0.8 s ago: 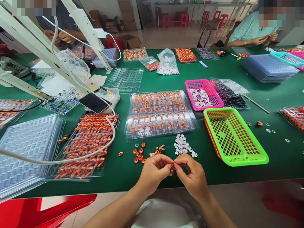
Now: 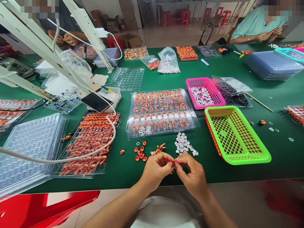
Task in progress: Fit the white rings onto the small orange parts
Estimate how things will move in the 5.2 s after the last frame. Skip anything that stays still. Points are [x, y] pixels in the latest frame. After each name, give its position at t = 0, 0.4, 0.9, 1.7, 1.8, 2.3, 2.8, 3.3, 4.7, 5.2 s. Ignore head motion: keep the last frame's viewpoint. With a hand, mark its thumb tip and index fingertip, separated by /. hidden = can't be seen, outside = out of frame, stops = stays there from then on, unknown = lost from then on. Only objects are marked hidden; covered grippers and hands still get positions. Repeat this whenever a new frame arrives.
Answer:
small orange earbud part: [173, 165] [175, 165] [174, 164] [177, 159] [176, 159] [177, 158] [177, 156] [178, 156] [177, 168] [176, 167]
left hand: [174, 164]/[174, 162] [176, 164]/[178, 162] [175, 165]/[176, 163] [173, 158]/[176, 158] [173, 160]/[177, 159] [174, 162]/[179, 158] [175, 158]/[177, 155] [176, 157]/[180, 154] [174, 172]/[178, 169] [173, 170]/[177, 167]
right hand: [178, 164]/[176, 164] [180, 164]/[178, 163] [180, 163]/[177, 163] [179, 162]/[175, 162] [178, 162]/[175, 162] [177, 164]/[175, 161] [178, 162]/[178, 158] [179, 163]/[177, 156] [181, 170]/[178, 165] [179, 169]/[176, 164]

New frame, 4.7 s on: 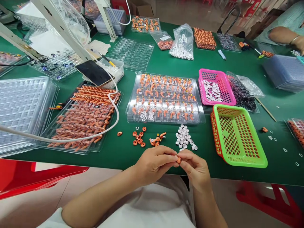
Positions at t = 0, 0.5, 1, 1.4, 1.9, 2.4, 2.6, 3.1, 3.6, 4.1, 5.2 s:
small orange earbud part: [179, 160] [177, 159] [177, 158] [176, 157] [177, 157] [176, 158] [176, 158] [176, 155] stops
left hand: [175, 163]/[180, 161] [174, 161]/[179, 159] [173, 161]/[179, 158] [170, 159]/[180, 157] [169, 161]/[180, 158] [169, 162]/[179, 158] [169, 162]/[178, 159] [170, 158]/[178, 156] [180, 155]/[179, 153] [179, 153]/[177, 151] [179, 159]/[174, 152]
right hand: [181, 163]/[179, 157] [179, 161]/[178, 156] [179, 162]/[178, 156] [178, 162]/[177, 155] [177, 162]/[177, 157] [177, 162]/[174, 156] [176, 162]/[175, 157] [178, 160]/[176, 155] [179, 159]/[178, 151] [181, 160]/[177, 151] [181, 160]/[180, 157]

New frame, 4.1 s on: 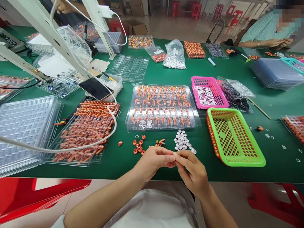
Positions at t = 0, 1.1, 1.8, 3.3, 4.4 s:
left hand: [176, 157]/[175, 156] [177, 164]/[172, 157] [175, 160]/[173, 159] [175, 156]/[172, 157] [176, 158]/[174, 162]
right hand: [180, 164]/[174, 156] [180, 165]/[178, 161] [181, 163]/[176, 159] [177, 163]/[176, 157] [178, 165]/[175, 156]

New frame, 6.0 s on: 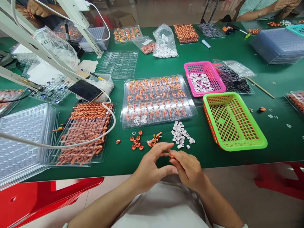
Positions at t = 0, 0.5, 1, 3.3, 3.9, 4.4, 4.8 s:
small orange earbud part: [171, 156] [171, 160] [169, 164] [62, 123] hidden hidden hidden
left hand: [176, 169]/[173, 145] [179, 168]/[178, 153] [176, 169]/[175, 154] [62, 123]/[66, 122] [154, 146]/[158, 140] [155, 141]/[159, 141] [155, 140]/[159, 140]
right hand: [175, 162]/[169, 154] [176, 166]/[169, 156] [174, 167]/[166, 157] [182, 153]/[181, 147] [160, 137]/[157, 138] [172, 143]/[167, 143] [166, 142]/[160, 138]

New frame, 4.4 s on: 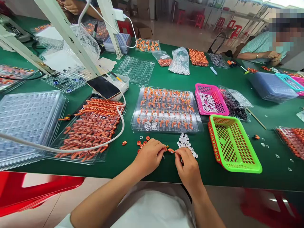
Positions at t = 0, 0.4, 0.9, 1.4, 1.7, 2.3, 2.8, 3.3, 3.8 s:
small orange earbud part with yellow tab: [171, 151] [168, 150] [180, 154] [181, 160] [181, 160] [180, 160] [183, 162] [178, 160] [180, 163]
left hand: [163, 149]/[166, 150] [164, 148]/[167, 149] [164, 150]/[168, 150] [182, 165]/[181, 161] [179, 162]/[178, 160] [175, 159]/[180, 160] [178, 161]/[180, 162] [175, 162]/[178, 164] [175, 163]/[179, 165]
right hand: [179, 154]/[174, 153] [173, 152]/[167, 147] [184, 156]/[180, 152] [184, 163]/[183, 159] [183, 165]/[184, 159] [181, 163]/[179, 156] [180, 167]/[179, 155] [179, 163]/[177, 164] [181, 164]/[179, 163]

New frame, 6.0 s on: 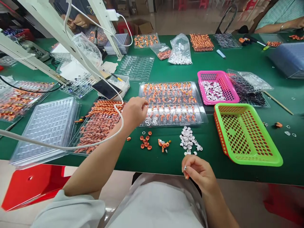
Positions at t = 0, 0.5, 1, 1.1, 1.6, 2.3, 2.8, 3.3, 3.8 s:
small orange earbud part with yellow tab: [186, 172] [194, 173] [193, 170] [193, 168] [183, 159] [177, 167] [178, 159] stops
small white plastic ring: hidden hidden hidden [183, 137] [181, 148] [173, 160] [176, 156] [176, 157] hidden
left hand: [144, 106]/[149, 105] [181, 144]/[181, 143] [181, 138]/[182, 140] [182, 140]/[183, 142] [181, 149]/[183, 146] [175, 167]/[181, 160] [180, 161]/[177, 157] [176, 159]/[179, 158] [176, 159]/[179, 159]
right hand: [186, 167]/[187, 172] [194, 168]/[195, 173] [193, 166]/[193, 171] [195, 164]/[194, 168] [185, 163]/[183, 162] [181, 169]/[178, 171] [182, 158]/[183, 165] stops

